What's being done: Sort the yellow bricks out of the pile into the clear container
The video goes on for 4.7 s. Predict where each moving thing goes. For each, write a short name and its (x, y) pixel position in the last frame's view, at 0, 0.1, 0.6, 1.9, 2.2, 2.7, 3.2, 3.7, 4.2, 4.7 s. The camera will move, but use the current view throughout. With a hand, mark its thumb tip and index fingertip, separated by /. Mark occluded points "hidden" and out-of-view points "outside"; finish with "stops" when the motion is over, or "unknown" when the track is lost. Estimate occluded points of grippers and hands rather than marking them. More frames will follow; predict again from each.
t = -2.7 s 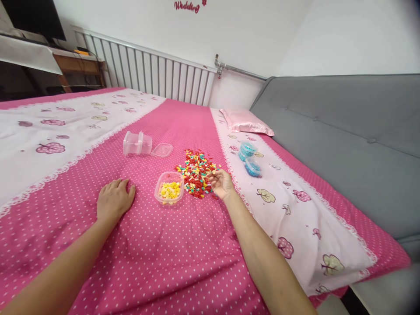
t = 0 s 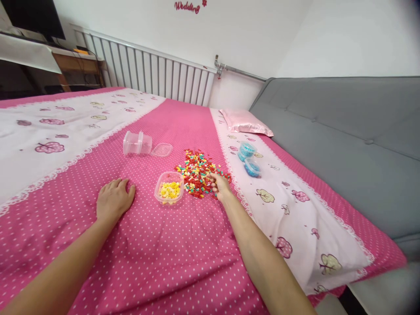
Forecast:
right hand: (210, 174)/(207, 176) (205, 179)/(204, 179) (205, 192)/(202, 188) unknown

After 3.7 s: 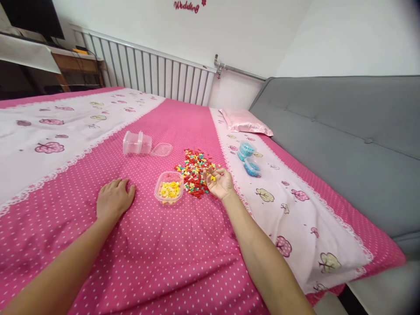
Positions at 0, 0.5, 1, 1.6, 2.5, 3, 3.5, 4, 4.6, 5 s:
right hand: (213, 169)/(211, 168) (193, 195)/(191, 191) (206, 191)/(205, 184) (203, 194)/(199, 190) (202, 193)/(200, 191) (205, 176)/(210, 178) (200, 177)/(201, 178) (199, 195)/(195, 192) (197, 193)/(196, 190) (196, 193)/(194, 191)

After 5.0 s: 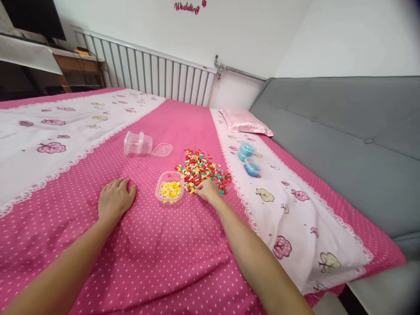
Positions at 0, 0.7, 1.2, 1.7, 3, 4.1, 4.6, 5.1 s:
right hand: (196, 193)/(194, 191) (203, 172)/(204, 174) (205, 172)/(202, 175) (190, 194)/(195, 195) (195, 179)/(194, 181) (192, 188)/(195, 187) (196, 180)/(197, 180) (189, 194)/(190, 192)

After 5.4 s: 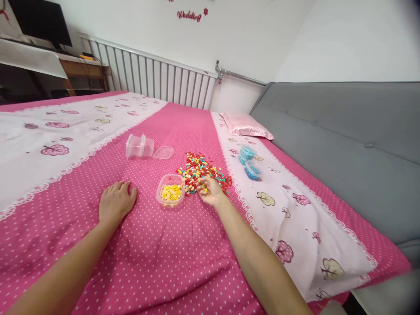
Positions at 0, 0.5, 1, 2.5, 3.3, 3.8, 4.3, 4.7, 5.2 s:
handful of yellow bricks: (204, 190) (188, 177) hidden hidden hidden hidden hidden hidden hidden
right hand: (197, 180)/(200, 182) (197, 163)/(188, 165) (197, 165)/(195, 164) (217, 187)/(215, 182) (201, 194)/(192, 186) (214, 189)/(208, 183) unknown

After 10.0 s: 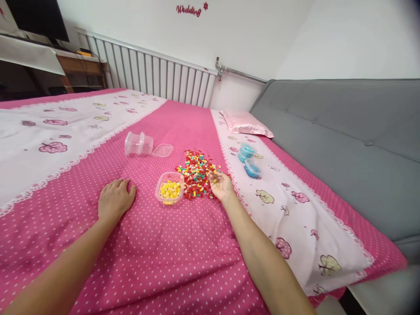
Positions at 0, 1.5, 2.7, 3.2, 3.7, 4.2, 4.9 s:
right hand: (215, 173)/(216, 172) (209, 178)/(208, 178) (207, 174)/(205, 177) (201, 190)/(201, 190) (201, 186)/(201, 185) (213, 171)/(211, 170) (201, 182)/(200, 183)

